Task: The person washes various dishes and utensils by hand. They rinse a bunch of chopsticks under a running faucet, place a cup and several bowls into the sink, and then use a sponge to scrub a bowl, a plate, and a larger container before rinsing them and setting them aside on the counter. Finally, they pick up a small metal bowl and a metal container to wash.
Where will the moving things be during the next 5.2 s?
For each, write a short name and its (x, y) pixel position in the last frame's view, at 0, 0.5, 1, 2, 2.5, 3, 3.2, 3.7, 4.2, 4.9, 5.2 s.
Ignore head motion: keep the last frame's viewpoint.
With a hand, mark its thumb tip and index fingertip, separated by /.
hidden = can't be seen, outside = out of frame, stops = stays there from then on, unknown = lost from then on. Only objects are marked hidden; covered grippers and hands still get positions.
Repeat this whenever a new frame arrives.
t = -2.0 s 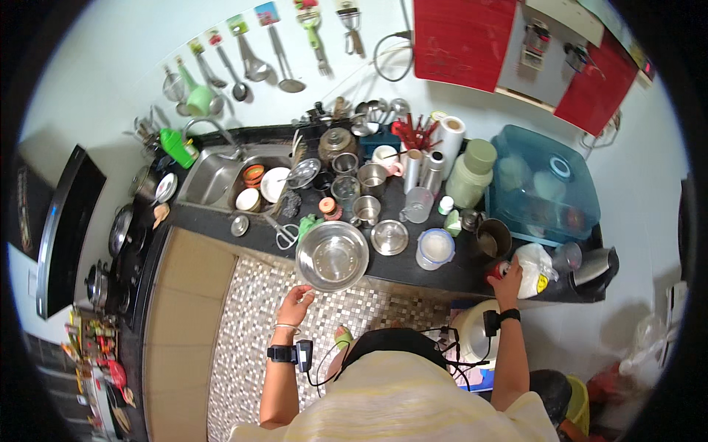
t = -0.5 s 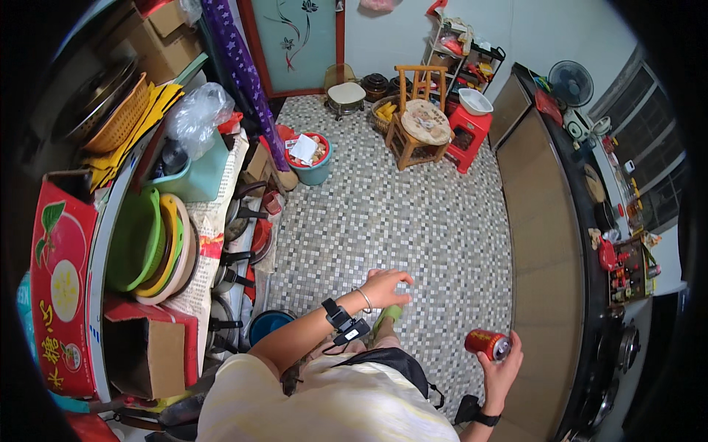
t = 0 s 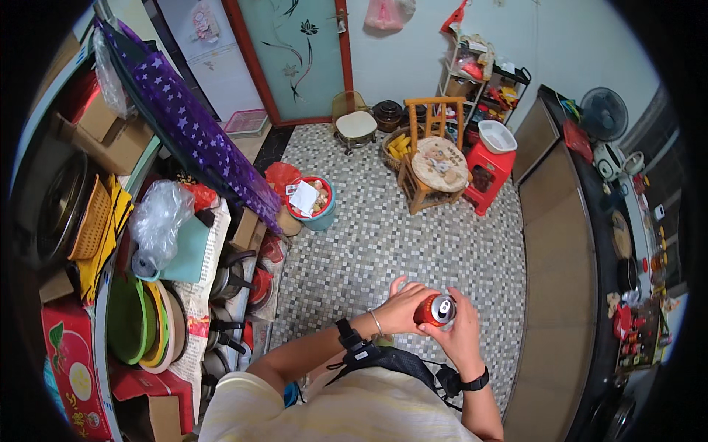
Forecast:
red drink can: (435, 311) (328, 183) (309, 199) (307, 210) hidden hidden hidden hidden hidden hidden hidden
left hand: (426, 333)/(437, 293) (337, 189)/(327, 179) (320, 198)/(305, 199) (313, 207)/(298, 221) (356, 194)/(344, 183) (482, 265)/(487, 264) (514, 347)/(527, 343) (552, 438)/(556, 435) outside unknown
right hand: (423, 328)/(453, 292) (446, 230)/(454, 219) (422, 205)/(429, 205) (413, 219)/(420, 221) (435, 250)/(440, 247) (476, 414)/(481, 416) outside outside unknown

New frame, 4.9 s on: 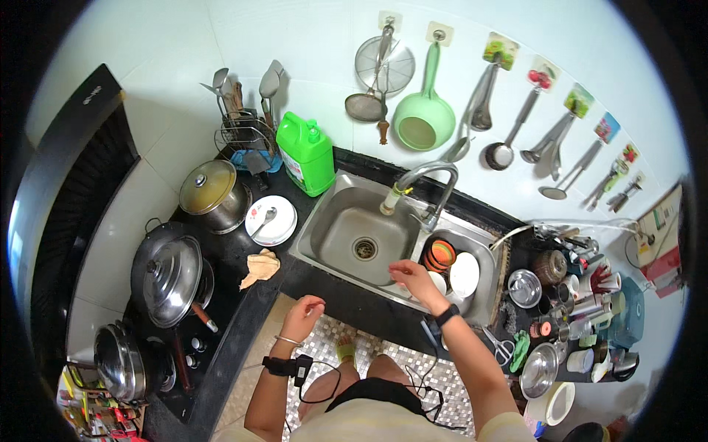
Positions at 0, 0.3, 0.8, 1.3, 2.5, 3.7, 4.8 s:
metal sink strainer: (365, 249) (365, 249) (365, 256) (361, 247) (374, 225) outside hidden
left hand: (320, 308)/(320, 304) (311, 311)/(311, 307) (300, 323)/(298, 319) (335, 282)/(328, 269) (360, 233)/(336, 212) outside unknown
right hand: (395, 273)/(392, 268) (375, 240)/(369, 241) (372, 249)/(369, 249) (362, 243)/(359, 246) (367, 236)/(382, 216) outside unknown

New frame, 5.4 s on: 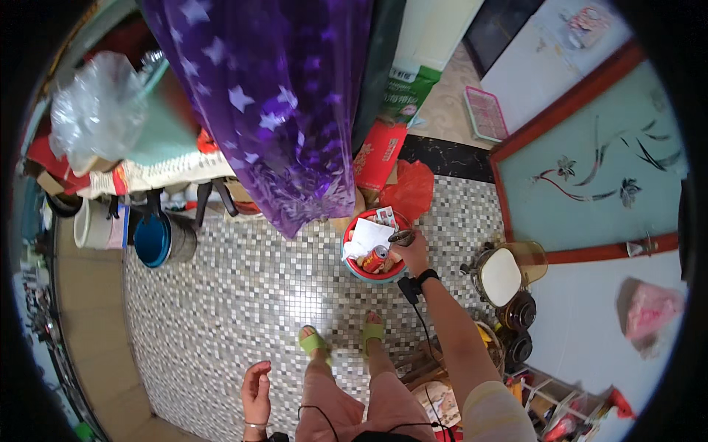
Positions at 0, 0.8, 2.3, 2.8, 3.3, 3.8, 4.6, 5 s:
metal sink strainer: (402, 238) (375, 241) (395, 244) (388, 262) (377, 273) (358, 273) (355, 287) (348, 324)
left hand: (264, 372)/(266, 365) (304, 400)/(299, 392) (314, 406)/(305, 397) (350, 313)/(345, 301) (359, 271)/(354, 272) (343, 274)/(343, 277) (344, 290)/(347, 293) (348, 312)/(349, 314)
right hand: (395, 245)/(410, 230) (384, 245)/(389, 227) (408, 238)/(401, 238) (400, 246)/(388, 245) (383, 262)/(384, 270) (404, 239)/(399, 244) (392, 252)/(386, 246) (373, 301)/(372, 298)

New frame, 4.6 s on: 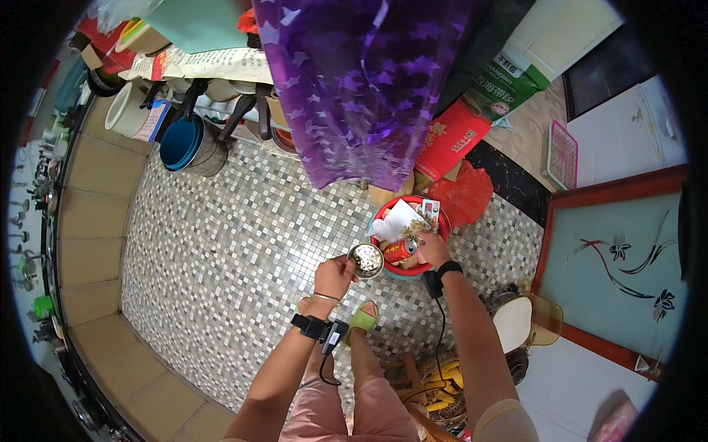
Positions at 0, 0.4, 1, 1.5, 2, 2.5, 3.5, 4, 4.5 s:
metal sink strainer: (365, 261) (346, 295) (124, 380) hidden hidden hidden (50, 295) (44, 296) (44, 296)
left hand: (350, 260)/(352, 265) (344, 288)/(344, 290) (146, 370)/(139, 355) (92, 397)/(88, 390) (92, 415)/(92, 414) (59, 374)/(58, 373) (49, 341)/(50, 342) (43, 327)/(43, 325) (38, 304)/(39, 301)
right hand: (418, 241)/(415, 232) (378, 286)/(377, 283) (197, 328)/(202, 328) (64, 325)/(68, 326) (45, 337)/(47, 337) (34, 311)/(36, 313) (61, 290)/(65, 288) (53, 256)/(55, 259) (48, 262)/(50, 264)

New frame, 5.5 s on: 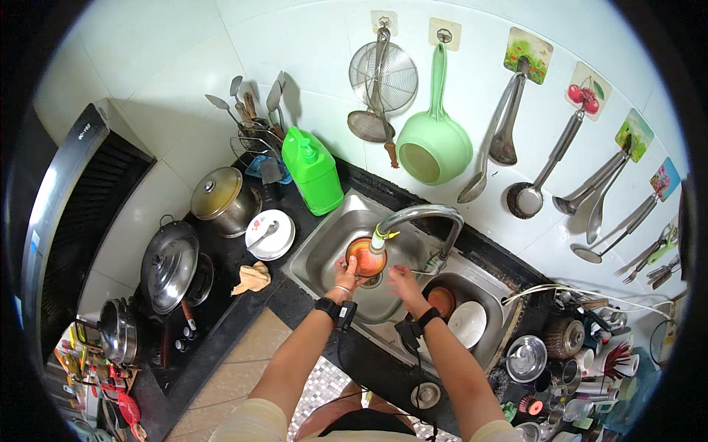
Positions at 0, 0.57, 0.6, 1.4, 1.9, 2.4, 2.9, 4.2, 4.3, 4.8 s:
orange striped small bowl: (366, 257) (378, 263) (378, 262) (370, 257) (370, 266) (379, 259) (354, 257) (279, 304) stops
orange striped small bowl: (440, 302) (440, 302) (440, 302) (440, 302) (440, 302) (440, 302) (439, 298) (370, 261) stops
left hand: (351, 255)/(350, 254) (370, 273)/(369, 261) (370, 276)/(370, 265) (362, 247)/(367, 249) (367, 282)/(369, 275) (364, 265)/(362, 260) (355, 270)/(344, 251) (352, 272)/(350, 270) (359, 265)/(356, 261) (356, 266)/(361, 260)
right hand: (392, 270)/(394, 265) (387, 260)/(384, 262) (386, 259)/(383, 263) (409, 286)/(402, 289) (377, 278)/(372, 280) (385, 273)/(382, 274) (427, 313)/(432, 310) (374, 282)/(374, 279) (375, 284)/(375, 280) (383, 263)/(381, 264)

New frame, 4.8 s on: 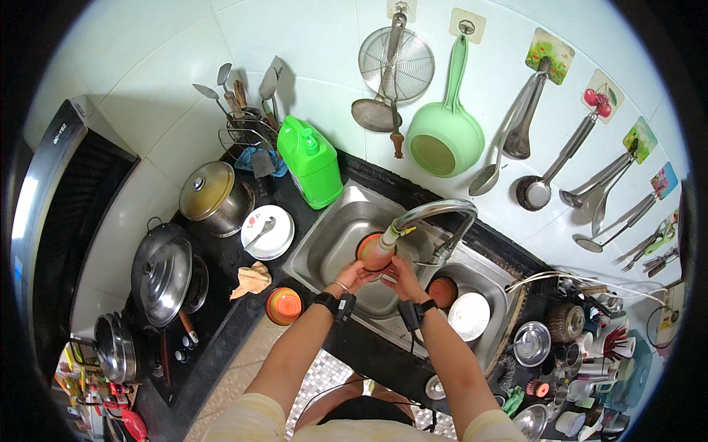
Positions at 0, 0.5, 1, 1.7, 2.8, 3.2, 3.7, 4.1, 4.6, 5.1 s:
orange striped small bowl: (376, 252) (379, 266) (377, 253) (376, 264) (315, 290) (277, 304) (285, 303) stops
orange striped small bowl: (441, 292) (441, 292) (445, 288) (447, 286) (409, 303) (378, 258) (389, 260) (382, 255) (382, 258) (379, 261)
left hand: (364, 262)/(367, 255) (376, 274)/(374, 262) (368, 245)/(368, 247) (364, 259)/(364, 260) (320, 310)/(318, 302) (283, 326)/(284, 319) (298, 322)/(299, 309) (369, 262)/(363, 254) (374, 259)/(365, 249) (365, 252)/(363, 248)
right hand: (393, 259)/(389, 259) (388, 257)/(382, 264) (433, 303)/(439, 298) (441, 286)/(445, 292) (414, 313)/(418, 308) (376, 281)/(382, 280) (386, 282)/(391, 280) (383, 281)/(383, 276) (387, 278)/(391, 267) (384, 266)/(382, 267)

